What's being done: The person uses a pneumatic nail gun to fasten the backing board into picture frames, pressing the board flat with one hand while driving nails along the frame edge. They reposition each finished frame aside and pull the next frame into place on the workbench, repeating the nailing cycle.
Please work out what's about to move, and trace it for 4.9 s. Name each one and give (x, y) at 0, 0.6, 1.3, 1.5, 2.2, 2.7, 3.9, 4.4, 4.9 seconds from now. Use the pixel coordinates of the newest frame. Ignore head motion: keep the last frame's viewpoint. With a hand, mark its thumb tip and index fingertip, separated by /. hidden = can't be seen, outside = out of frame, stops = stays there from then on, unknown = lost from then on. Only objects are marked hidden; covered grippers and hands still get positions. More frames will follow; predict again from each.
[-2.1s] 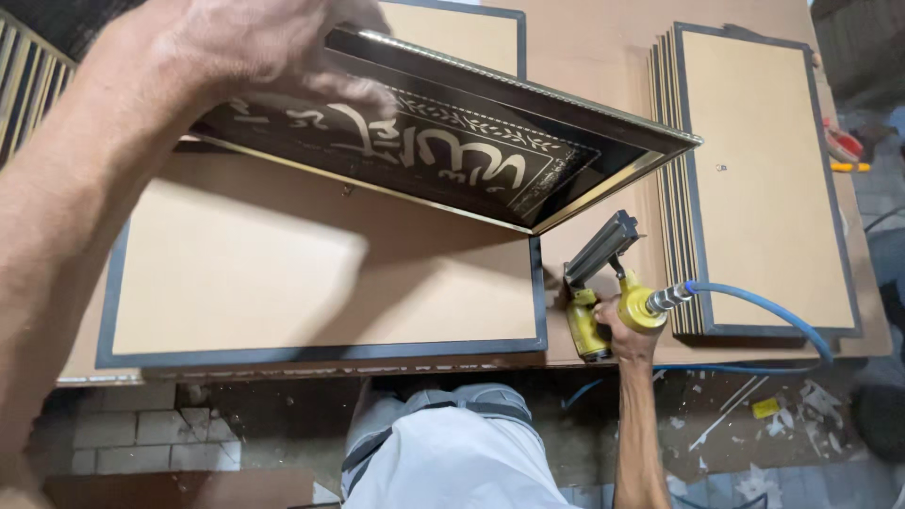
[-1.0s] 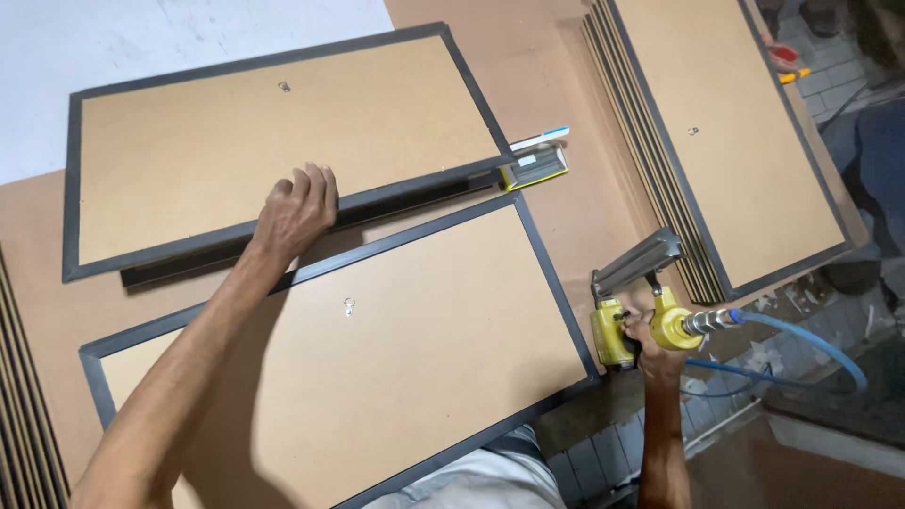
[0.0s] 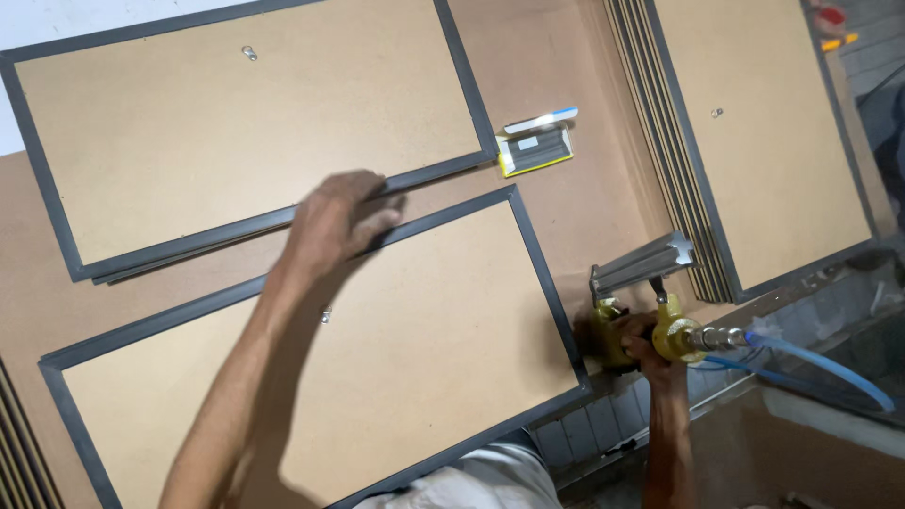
yellow pneumatic nail gun with blue hose: (639, 311) (643, 491) (531, 496) outside (537, 349) (485, 324) (495, 336) (471, 248) (461, 217)
black-edged picture frame with tan backing: (332, 370) (328, 353) (305, 359) (304, 352) (329, 366) stops
left hand: (403, 222)/(381, 181) (453, 266)/(397, 203) (448, 260)/(396, 215) (447, 262)/(394, 216) (423, 416)/(446, 308) (424, 362)/(418, 326) (439, 373)/(430, 327) (417, 330)/(405, 282) (400, 298)/(400, 250)
right hand: (654, 329)/(652, 322) outside outside outside (491, 357)/(501, 332) (460, 373)/(489, 351) (474, 390)/(493, 356) (431, 297)/(459, 276) (419, 252)/(460, 216)

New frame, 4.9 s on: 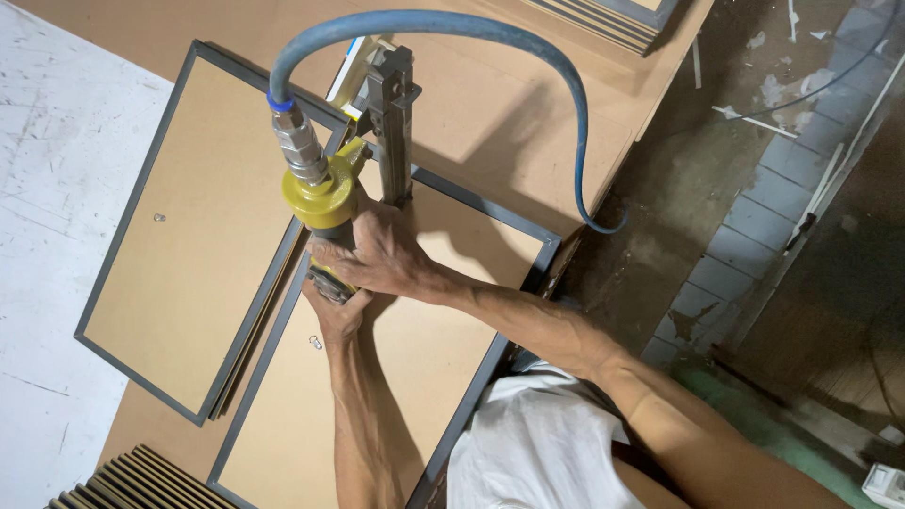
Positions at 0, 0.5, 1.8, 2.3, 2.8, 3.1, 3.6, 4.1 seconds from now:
yellow pneumatic nail gun with blue hose: (344, 191) (380, 209) (388, 142) (331, 259) (307, 282) (305, 285) (285, 353) (253, 379)
left hand: (367, 282)/(345, 248) (414, 304)/(363, 258) (315, 312)/(298, 336) (301, 306)/(291, 318) (297, 302)/(294, 314) (302, 296)/(298, 307) (277, 378)/(264, 378) (276, 358)/(272, 361)
right hand: (313, 247)/(325, 195) (353, 270)/(353, 248) (386, 139)/(395, 125) (341, 269)/(348, 263) (313, 293)/(322, 280) (307, 297)/(321, 280) (296, 363)/(304, 356) (254, 391)/(254, 367)

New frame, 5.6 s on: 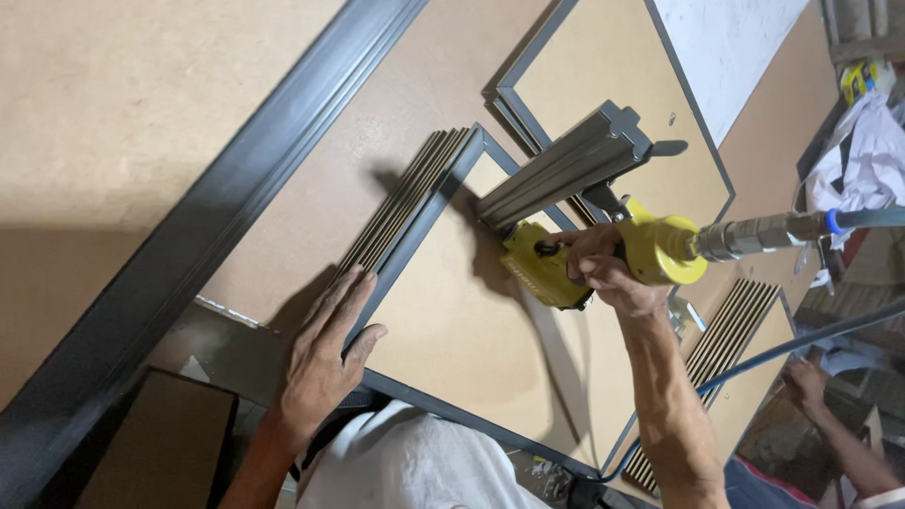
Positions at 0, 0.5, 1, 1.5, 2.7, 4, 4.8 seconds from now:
yellow pneumatic nail gun with blue hose: (583, 226) (581, 194) (545, 275) (527, 287) (667, 234) (536, 392) (602, 456)
black-edged picture frame with tan backing: (495, 318) (495, 318) (495, 318) (508, 316) (508, 252) (545, 261) (545, 261)
left hand: (385, 328)/(369, 273) (382, 308)/(372, 271) (383, 303)/(374, 267) (387, 293)/(378, 261) (432, 384)/(433, 296) (440, 386)/(440, 299) (486, 406)/(503, 351)
right hand: (588, 262)/(596, 263) (577, 226)/(588, 223) (548, 323)/(561, 320) (524, 332)/(537, 336) (664, 257)/(672, 257) (576, 439)/(583, 418) outside/(626, 492)

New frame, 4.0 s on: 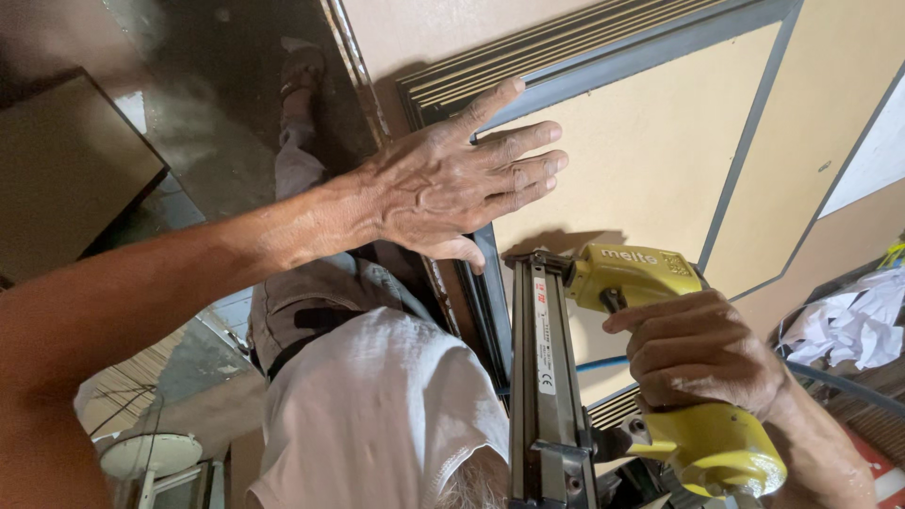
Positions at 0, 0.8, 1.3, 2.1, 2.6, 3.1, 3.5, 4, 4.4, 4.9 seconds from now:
yellow pneumatic nail gun with blue hose: (615, 339) (606, 438) (599, 430) (595, 479) (591, 468) (597, 464) (533, 404) (528, 409) (531, 421) (521, 421)
black-edged picture frame with tan backing: (622, 184) (622, 184) (622, 184) (622, 184) (622, 184) (561, 267) (596, 276) (768, 265) (862, 227) (761, 170)
left hand: (471, 277)/(546, 182) (485, 327)/(549, 283) (481, 342)/(550, 279) (499, 387)/(549, 354) (516, 369)/(550, 351) (476, 336)/(488, 328) (492, 375)/(518, 370) (793, 336)/(848, 323) outside (708, 223)/(716, 216)
right hand: (644, 411)/(659, 394) outside/(620, 484) (608, 496)/(615, 477) outside outside (578, 468)/(585, 475) (527, 411)/(528, 415) (524, 408)/(529, 414) (530, 418)/(530, 424) (523, 422)/(523, 428)

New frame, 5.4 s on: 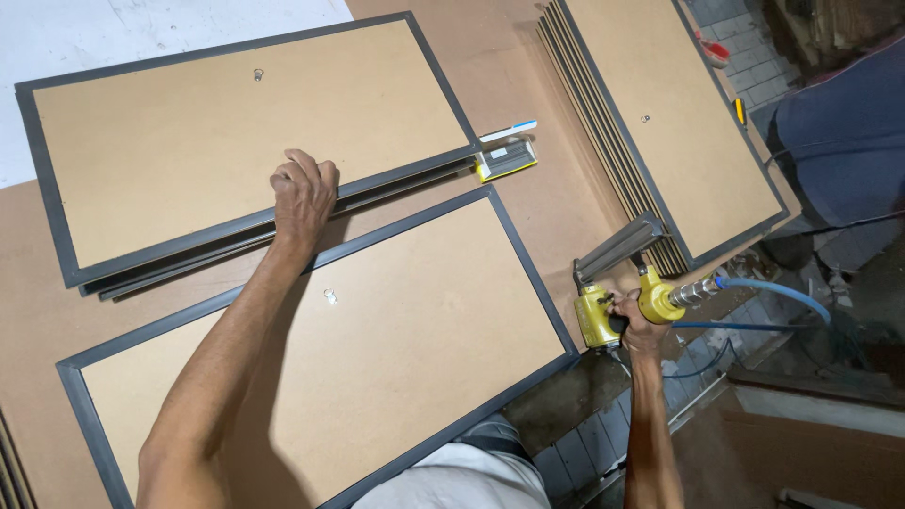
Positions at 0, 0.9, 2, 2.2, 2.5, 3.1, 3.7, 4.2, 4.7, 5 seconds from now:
yellow pneumatic nail gun with blue hose: (622, 290) (635, 320) (600, 381) (529, 343) (500, 312) (488, 313) (454, 247) (449, 226) (474, 262) (560, 294)
left hand: (316, 165)/(309, 164) (440, 259)/(408, 211) (481, 391)/(490, 295) (483, 429)/(475, 335) (447, 383)/(451, 331) (429, 375)/(427, 318) (414, 320)/(404, 276) (399, 298)/(395, 258) (431, 339)/(416, 282) (301, 300)/(283, 275)
right hand: (624, 291)/(629, 293) (630, 327)/(638, 321) (618, 396)/(610, 368) (516, 343)/(513, 332) (477, 335)/(488, 314) (471, 344)/(487, 321) (425, 276)/(440, 271) (419, 248)/(441, 224) (444, 290)/(454, 264) (554, 312)/(567, 298)

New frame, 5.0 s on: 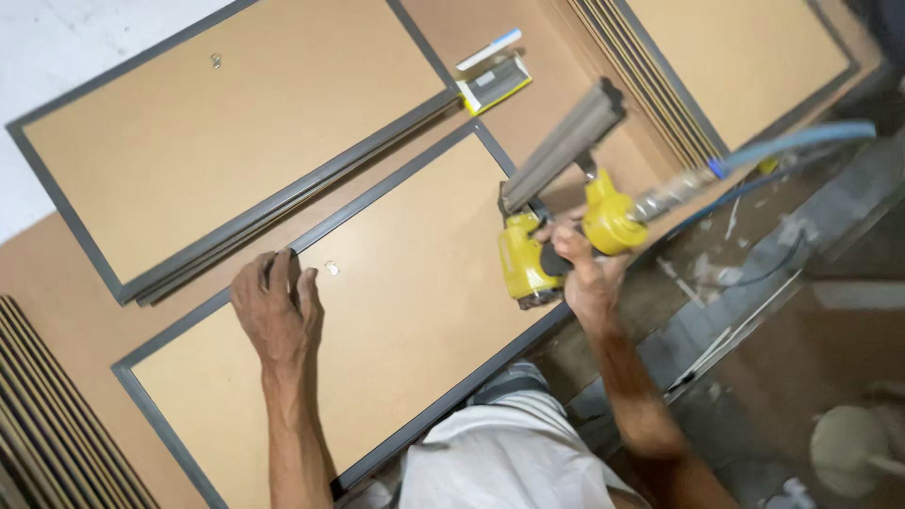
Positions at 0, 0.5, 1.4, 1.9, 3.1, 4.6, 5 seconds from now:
yellow pneumatic nail gun with blue hose: (563, 219) (530, 163) (461, 200) (386, 225) (268, 294) (166, 301) (214, 334)
left hand: (315, 273)/(292, 253) (325, 259)/(299, 259) (321, 251)/(295, 258) (328, 244)/(303, 248) (259, 283)/(247, 281) (279, 469)/(252, 451) (271, 470)/(241, 456)
right hand: (559, 239)/(572, 222) (536, 165)/(542, 162) (477, 204)/(484, 200) (392, 233)/(405, 232) (272, 304)/(292, 302) (207, 311)/(200, 306) (260, 354)/(259, 344)

